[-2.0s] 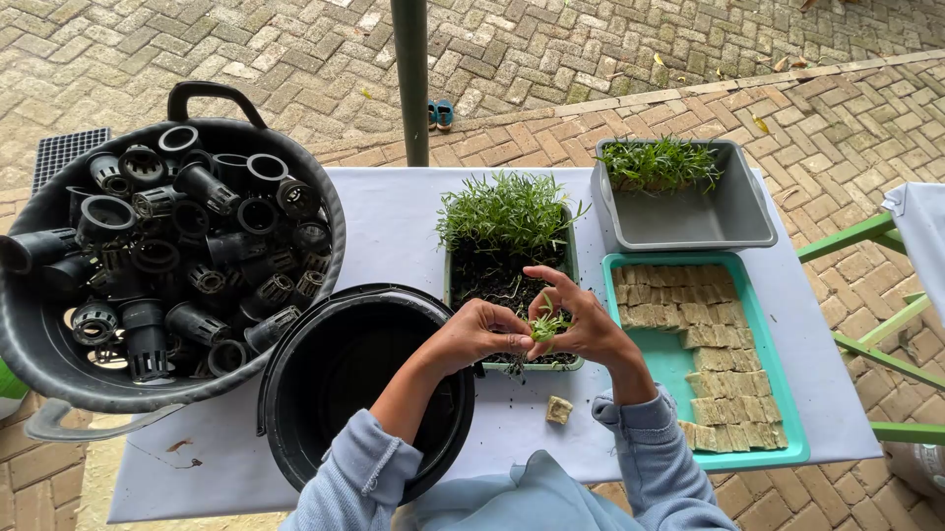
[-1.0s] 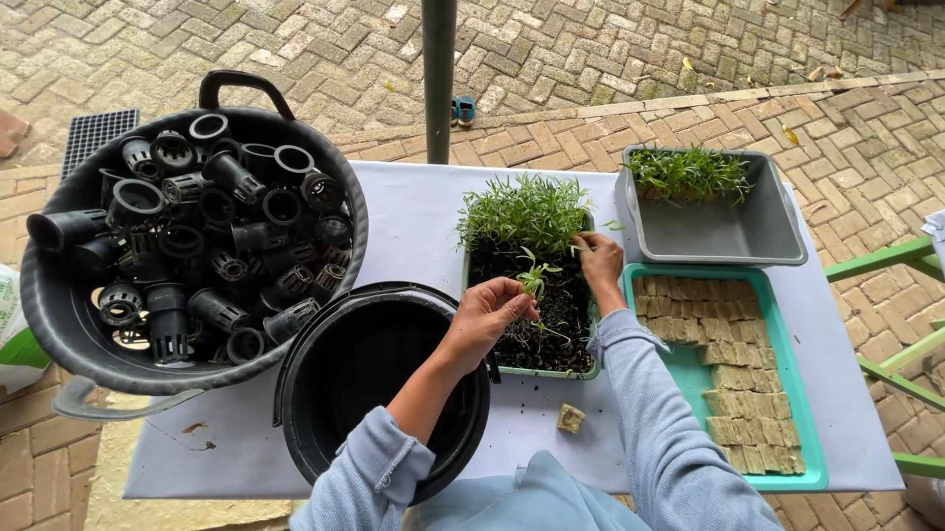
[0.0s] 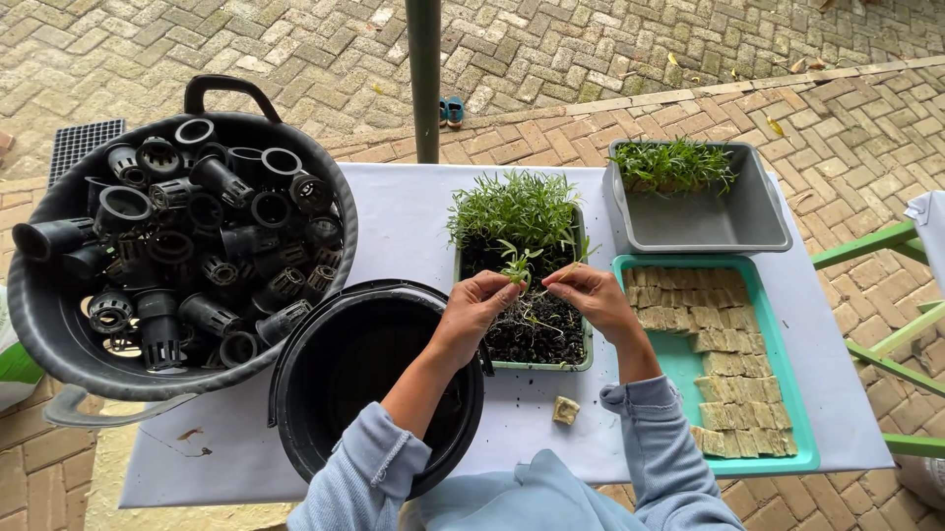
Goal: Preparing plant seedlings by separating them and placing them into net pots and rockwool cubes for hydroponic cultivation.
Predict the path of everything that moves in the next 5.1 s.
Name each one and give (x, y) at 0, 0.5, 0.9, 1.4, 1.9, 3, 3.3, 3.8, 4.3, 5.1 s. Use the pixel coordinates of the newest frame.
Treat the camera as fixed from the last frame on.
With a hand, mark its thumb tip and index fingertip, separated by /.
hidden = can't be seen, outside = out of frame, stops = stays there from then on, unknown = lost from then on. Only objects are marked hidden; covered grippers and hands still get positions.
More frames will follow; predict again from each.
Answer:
bunch of green seedlings: (518, 274) (520, 274) (517, 274) (518, 270) (516, 267) (523, 268) (526, 270) (543, 276) (531, 296) (385, 351)
single green seedling: hidden hidden hidden (568, 241) (578, 228) (565, 288) (565, 292) hidden hidden hidden
left hand: (517, 287)/(524, 285) (517, 292)/(522, 285) (518, 290)/(523, 286) (521, 287)/(523, 286) (520, 283)/(523, 285) (524, 282)/(527, 280) (526, 286)/(531, 283) (535, 294)/(540, 289) (526, 325)/(521, 320) (394, 416)/(394, 389)
right hand: (552, 288)/(546, 284) (529, 297)/(532, 285) (543, 291)/(539, 278) (559, 244)/(563, 236) (570, 231)/(574, 229) (559, 292)/(559, 287) (558, 298)/(551, 290) (543, 303)/(547, 273) (517, 315)/(514, 305) (409, 350)/(408, 340)

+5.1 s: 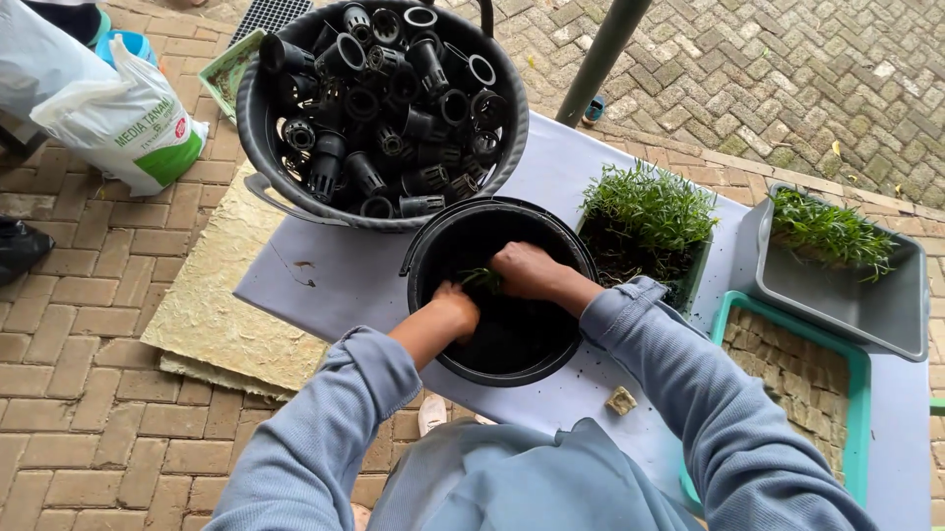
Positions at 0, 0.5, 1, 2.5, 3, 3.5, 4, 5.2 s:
bunch of green seedlings: (478, 279) (482, 290) (499, 271) (470, 251) (464, 248) (464, 247) (465, 249) hidden
left hand: (459, 340)/(465, 319) (466, 360)/(466, 342) (477, 328)/(480, 324) (481, 269)/(489, 269) (476, 262)/(484, 263) (478, 259)/(481, 261) (477, 261)/(474, 260) (475, 297)/(481, 293)
right hand: (505, 284)/(507, 275) (506, 290)/(501, 286) (505, 283)/(510, 270) (493, 312)/(494, 295) (493, 283)/(491, 276) (475, 299)/(489, 280) (491, 288)/(494, 283) (514, 338)/(524, 334)

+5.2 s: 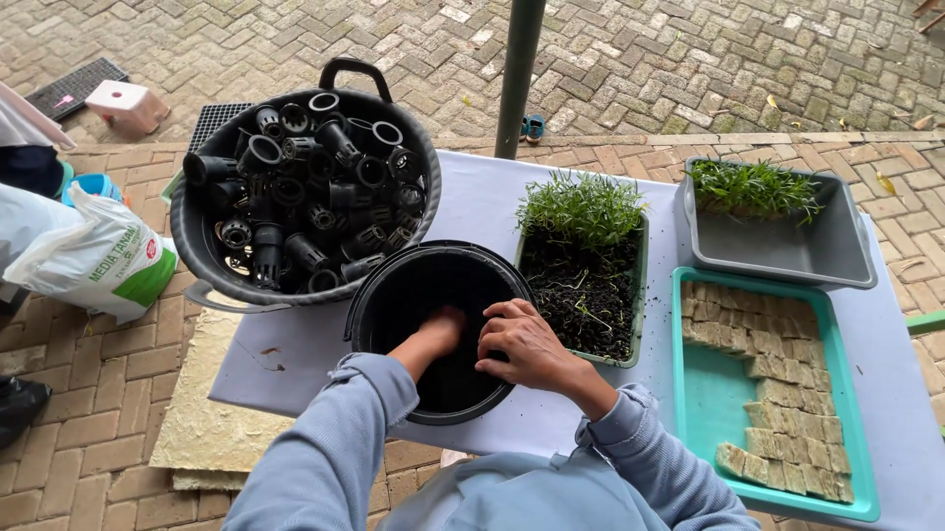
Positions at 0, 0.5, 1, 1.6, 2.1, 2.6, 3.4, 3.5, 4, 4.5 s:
bunch of green seedlings: hidden (436, 292) (425, 316) (424, 325) (429, 324) (430, 321) (406, 317) stops
tan rockwool cube: (585, 411) (585, 411) (585, 411) (585, 411) (585, 411) (585, 411) (606, 386) (607, 384) (535, 335) (502, 334)
left hand: (453, 332)/(458, 326) (443, 305)/(449, 297) (440, 333)/(447, 327) (444, 345)/(450, 336) (446, 346)/(455, 333) (447, 334)/(452, 324) (430, 326)/(429, 318) (430, 326)/(429, 318) (428, 326)/(427, 318) (414, 332)/(413, 326)
right hand: (479, 368)/(488, 361) (485, 345)/(486, 322) (451, 357)/(453, 342) (461, 353)/(454, 338) (463, 355)/(455, 342) (505, 331)/(505, 302) (602, 405)/(606, 373) (602, 398)/(604, 371) (545, 349)/(527, 314) (465, 344)/(468, 334)

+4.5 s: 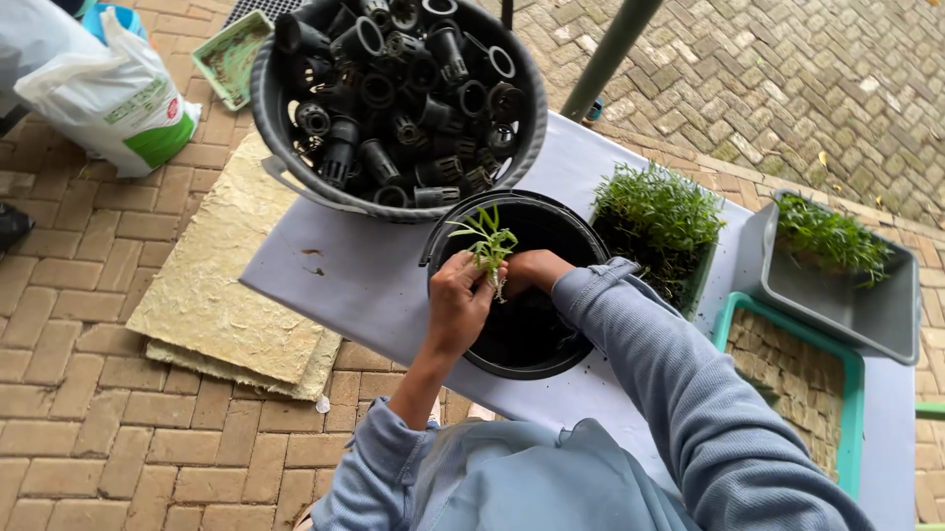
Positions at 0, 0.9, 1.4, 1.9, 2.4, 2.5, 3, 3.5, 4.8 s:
tan rockwool cube: (589, 298) (530, 283) (536, 291) (528, 279) stops
left hand: (498, 270)/(501, 263) (505, 272)/(508, 265) (511, 277)/(513, 271) (513, 282)/(514, 278) (513, 280)/(515, 276) (513, 281)/(515, 277) (513, 282)/(508, 284) stops
right hand: (500, 301)/(503, 293) (530, 295)/(520, 279) (528, 294)/(522, 278) (531, 278)/(534, 249) (524, 289)/(526, 270) (519, 290)/(525, 274) (532, 287)/(531, 284) (542, 276)/(541, 270) (529, 292)/(528, 277)

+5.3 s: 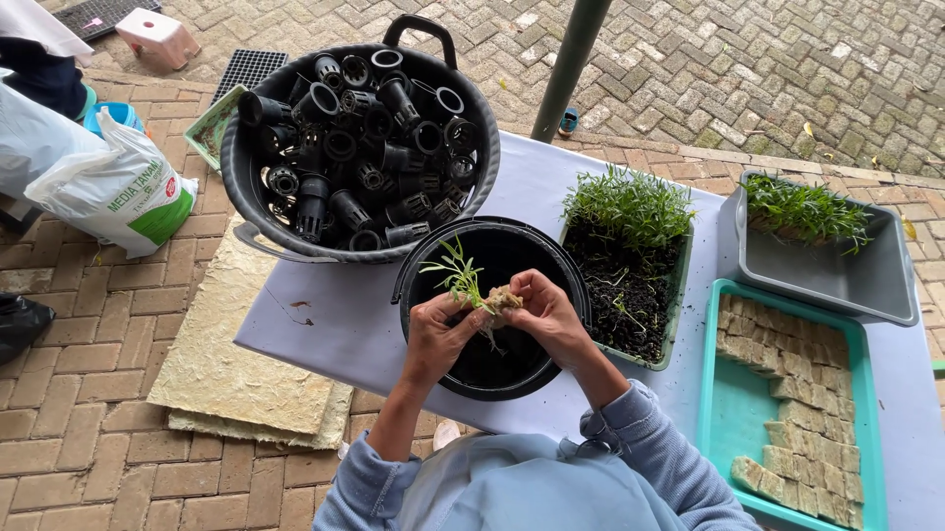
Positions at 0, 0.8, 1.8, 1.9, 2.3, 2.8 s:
bunch of green seedlings: (468, 286) (474, 290) (491, 288) (499, 288) (516, 287) (551, 297)
tan rockwool cube: (499, 304) (510, 315) (512, 315) (516, 313) (524, 315) (536, 331)
left hand: (487, 309)/(486, 303) (498, 309)/(502, 301) (505, 305)/(513, 306) (516, 310)/(523, 309) (521, 324)/(518, 309) (525, 331)/(521, 315)
right hand: (506, 311)/(512, 293) (522, 315)/(520, 301) (519, 324)/(526, 310) (520, 323)/(525, 302) (530, 322)/(523, 290) (541, 329)/(531, 319)

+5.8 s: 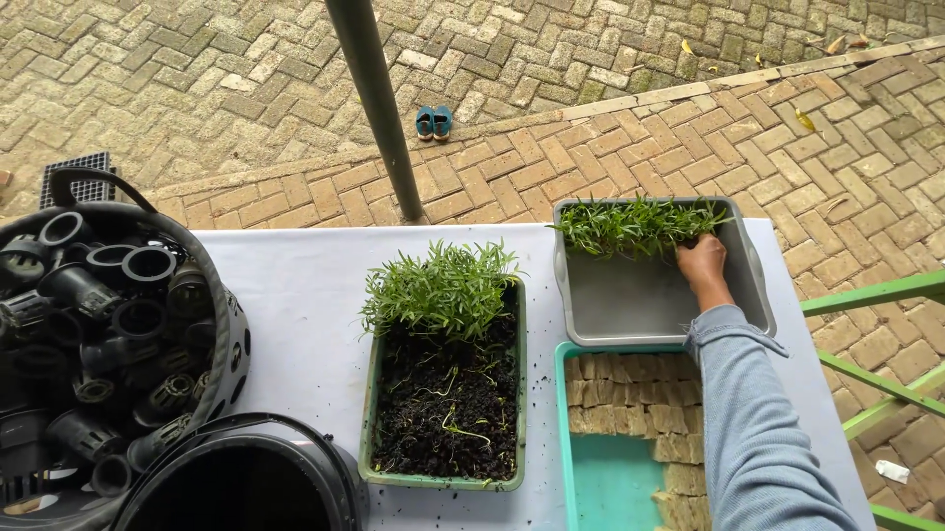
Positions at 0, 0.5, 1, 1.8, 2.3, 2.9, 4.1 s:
bunch of green seedlings: (694, 226) (714, 229) stops
single green seedling: hidden hidden hidden hidden (529, 306) (543, 303) (513, 421)
right hand: (676, 240)/(689, 238) (689, 258)/(691, 246) (701, 315)/(694, 299) (532, 340)/(529, 333) (520, 315)/(525, 311) (537, 308)/(538, 304) (512, 422)/(512, 411)

